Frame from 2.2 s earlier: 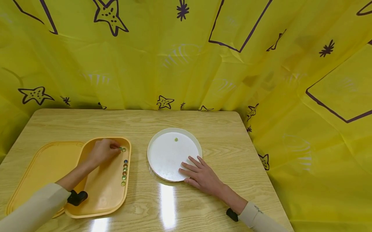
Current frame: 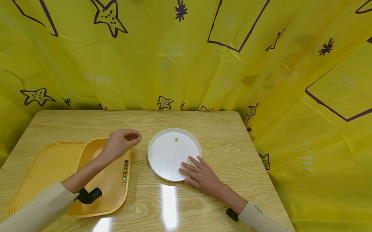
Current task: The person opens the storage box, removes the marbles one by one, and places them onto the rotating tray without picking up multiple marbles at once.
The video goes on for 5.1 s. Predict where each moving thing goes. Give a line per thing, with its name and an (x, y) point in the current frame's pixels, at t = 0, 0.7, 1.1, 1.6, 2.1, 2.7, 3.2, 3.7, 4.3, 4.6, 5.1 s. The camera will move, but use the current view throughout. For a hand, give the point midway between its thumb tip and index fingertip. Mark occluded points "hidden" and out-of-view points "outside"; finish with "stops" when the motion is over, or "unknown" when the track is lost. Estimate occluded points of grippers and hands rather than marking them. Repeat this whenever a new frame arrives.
green glass marble: (140, 138) (164, 140) (170, 144) (173, 147) (174, 149) stops
left hand: (142, 139) (167, 142) (172, 145) (175, 148) (175, 150) (174, 150) (175, 148) (168, 143) (139, 145) (128, 148) (125, 150)

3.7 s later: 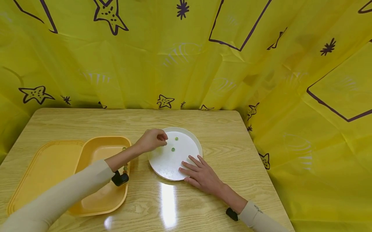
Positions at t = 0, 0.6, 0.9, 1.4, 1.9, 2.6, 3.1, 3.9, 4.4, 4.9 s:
yellow-green glass marble: (124, 148) (124, 148) (124, 148) (124, 148) (124, 149) (124, 149) (123, 147) (142, 137) (162, 143) (169, 144)
left hand: (169, 142) (139, 144) (128, 148) (125, 149) (127, 150) (127, 149) (125, 148) (144, 139) (164, 145) (171, 145)

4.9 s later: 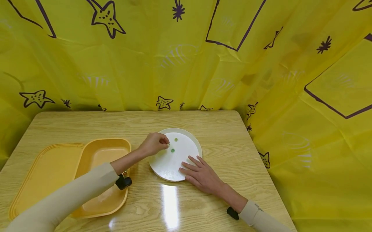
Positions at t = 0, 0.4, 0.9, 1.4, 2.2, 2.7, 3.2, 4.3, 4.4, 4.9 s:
left hand: (171, 146) (172, 147) (172, 146) (172, 147) (170, 146) (164, 144) (138, 141) (130, 161) stops

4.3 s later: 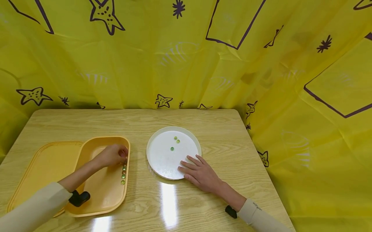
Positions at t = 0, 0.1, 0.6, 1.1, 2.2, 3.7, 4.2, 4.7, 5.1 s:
blue glass marble: (125, 161) (125, 161) (125, 160) (123, 145) (165, 136) (172, 142) stops
left hand: (129, 159) (129, 160) (128, 160) (126, 147) (168, 138) (173, 143) (174, 143) (172, 140) (165, 132)

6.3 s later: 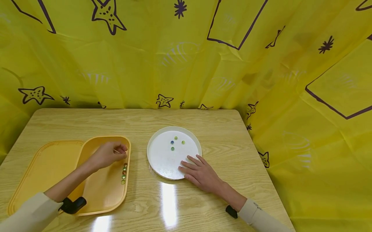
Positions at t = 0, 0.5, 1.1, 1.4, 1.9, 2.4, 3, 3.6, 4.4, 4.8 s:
brownish glass marble: (126, 164) (126, 164) (126, 165) (126, 164) (124, 157) (123, 148) (140, 143) (161, 142) (169, 144) (169, 146)
left hand: (129, 155) (129, 165) (128, 166) (128, 167) (126, 159) (126, 150) (143, 143) (163, 144) (170, 145) (171, 147)

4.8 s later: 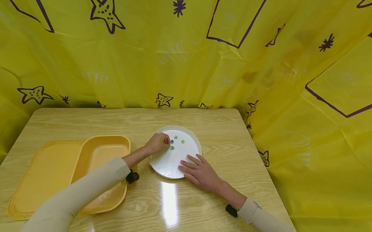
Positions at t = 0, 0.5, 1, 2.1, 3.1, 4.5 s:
left hand: (171, 146) (171, 146) (169, 143) (136, 148) (127, 165) (126, 168)

